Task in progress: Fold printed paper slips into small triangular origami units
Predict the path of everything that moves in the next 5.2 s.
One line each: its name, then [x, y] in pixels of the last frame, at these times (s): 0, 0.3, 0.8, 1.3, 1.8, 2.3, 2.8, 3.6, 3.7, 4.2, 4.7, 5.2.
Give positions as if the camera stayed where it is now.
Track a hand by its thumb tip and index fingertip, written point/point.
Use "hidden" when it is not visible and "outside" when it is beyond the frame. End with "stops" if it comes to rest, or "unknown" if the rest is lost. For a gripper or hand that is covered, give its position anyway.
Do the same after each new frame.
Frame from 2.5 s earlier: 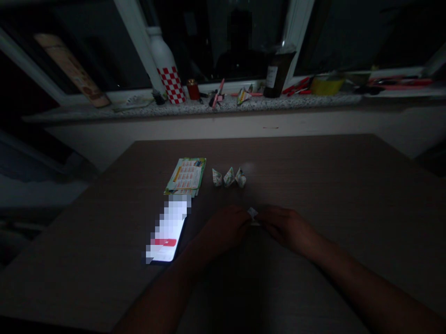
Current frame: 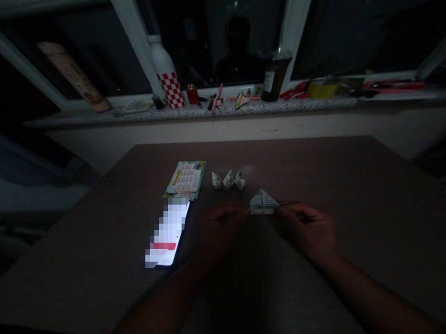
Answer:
folded printed paper slip: [263, 202] [263, 204] [262, 209] [254, 229] [255, 233] [256, 225] [259, 226] [263, 237] [265, 239] [268, 239] [262, 231] [252, 216]
left hand: [247, 210]/[247, 210] [247, 209]/[247, 214] [253, 214]/[247, 207] [258, 226]/[253, 229] [265, 234]/[256, 241] [260, 219]/[259, 229] [259, 220]/[262, 232] [269, 233]/[266, 241] [271, 235]/[268, 242] [273, 238]/[270, 244] [266, 227]/[267, 234] [258, 213]/[257, 219]
right hand: [278, 210]/[277, 214] [277, 209]/[280, 214] [274, 213]/[278, 219] [267, 220]/[274, 225] [266, 221]/[271, 217] [263, 228]/[262, 229] [264, 229]/[265, 231] [269, 226]/[277, 243] [270, 224]/[280, 245] [277, 214]/[282, 239] [267, 221]/[273, 228] [256, 236]/[264, 239]

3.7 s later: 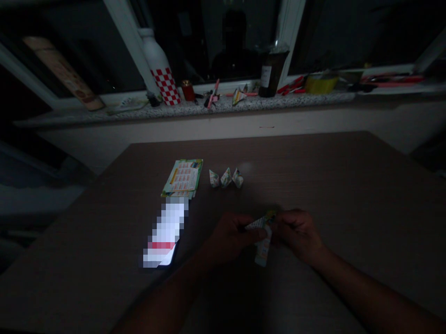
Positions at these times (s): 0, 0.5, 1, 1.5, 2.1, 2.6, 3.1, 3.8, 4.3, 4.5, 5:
folded printed paper slip: [263, 238] [265, 237] [259, 229] [249, 214] [263, 229] [263, 227] [262, 223] [264, 225] [262, 227] [262, 229] [262, 233]
left hand: [268, 233]/[265, 241] [270, 236]/[268, 242] [264, 225]/[264, 232] [255, 212]/[254, 217] [265, 229]/[264, 233] [257, 228]/[260, 224] [254, 229]/[257, 229] [258, 233]/[261, 231] [258, 235]/[258, 235] [259, 237]/[259, 237] [252, 235]/[253, 236]
right hand: [268, 222]/[277, 243] [274, 212]/[280, 237] [264, 219]/[270, 226] [254, 234]/[262, 237] [266, 219]/[270, 223] [269, 228]/[269, 229] [272, 228]/[270, 228] [270, 232]/[269, 232] [264, 237]/[263, 237] [264, 239]/[262, 239] [269, 239]/[269, 243]

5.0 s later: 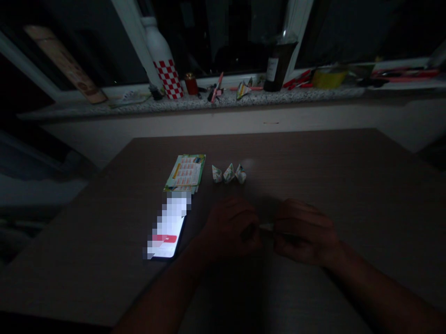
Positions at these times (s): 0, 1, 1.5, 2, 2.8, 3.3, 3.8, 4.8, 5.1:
folded printed paper slip: [266, 227] [269, 224] [271, 217] [270, 215] [271, 228] [274, 220] [271, 226] [263, 251] [264, 254]
left hand: [256, 229]/[257, 230] [262, 227]/[266, 228] [255, 223]/[262, 224] [258, 221]/[260, 220] [267, 231]/[267, 233] [261, 225]/[262, 226] [266, 229]/[266, 231] [277, 234]/[270, 239] [279, 237]/[273, 241]
right hand: [273, 233]/[274, 238] [275, 226]/[274, 229] [285, 217]/[285, 221] [286, 217]/[281, 209] [275, 230]/[276, 232] [290, 219]/[293, 223] [276, 224]/[277, 222] [273, 246]/[276, 232] [273, 249]/[269, 235]

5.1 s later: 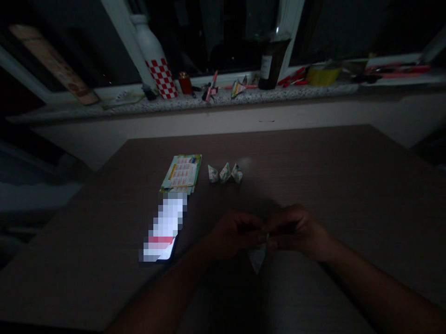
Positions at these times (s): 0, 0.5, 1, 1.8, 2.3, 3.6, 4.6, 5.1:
folded printed paper slip: [258, 254] [259, 225] [242, 247] [260, 228] [253, 194] [254, 204] [261, 209] [263, 212]
left hand: [272, 237]/[267, 240] [261, 219]/[264, 229] [258, 238]/[257, 243] [256, 228]/[259, 228] [254, 219]/[248, 234] [262, 222]/[265, 225] [265, 226]/[268, 233] [267, 228]/[269, 234]
right hand: [267, 249]/[262, 235] [266, 218]/[269, 218] [269, 245]/[263, 241] [267, 232]/[262, 229] [277, 216]/[272, 216] [267, 230]/[271, 242] [270, 229]/[284, 244] [272, 229]/[287, 242]

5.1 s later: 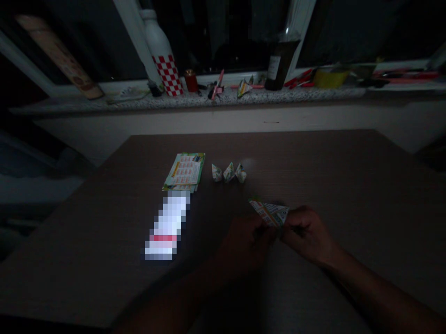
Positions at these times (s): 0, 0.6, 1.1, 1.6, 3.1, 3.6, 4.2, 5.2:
folded printed paper slip: [270, 213] [264, 208] [266, 211] [270, 226] [264, 263] [260, 262] [261, 258] [264, 261]
left hand: [275, 230]/[275, 236] [270, 223]/[274, 226] [264, 214]/[264, 216] [261, 214]/[258, 213] [274, 235]/[269, 241] [270, 238]/[269, 244] [268, 233]/[267, 237] [275, 237]/[270, 247]
right hand: [279, 231]/[295, 244] [274, 236]/[283, 235] [273, 217]/[284, 231] [273, 221]/[275, 234] [275, 241]/[276, 253] [271, 247]/[276, 252] [272, 238]/[276, 243] [275, 238]/[283, 248]

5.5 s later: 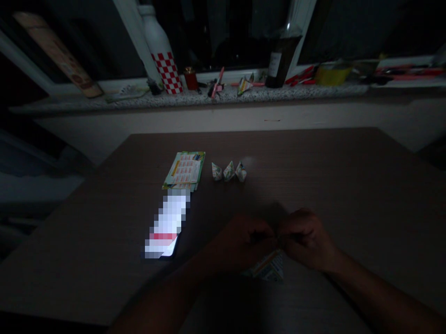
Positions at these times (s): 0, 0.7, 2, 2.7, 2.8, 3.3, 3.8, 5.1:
folded printed paper slip: [268, 266] [266, 249] [269, 258] [263, 243] [261, 237] [258, 216] [264, 210] [274, 222]
left hand: [280, 243]/[272, 254] [273, 231]/[268, 241] [276, 237]/[269, 247] [269, 224]/[266, 234] [263, 216]/[262, 225] [251, 203]/[252, 213] [255, 207]/[256, 201] [257, 208]/[259, 201]
right hand: [282, 240]/[298, 253] [275, 235]/[278, 239] [278, 237]/[288, 245] [273, 236]/[275, 233] [272, 230]/[274, 229] [270, 208]/[266, 206] [262, 221]/[263, 197] [273, 222]/[268, 207]

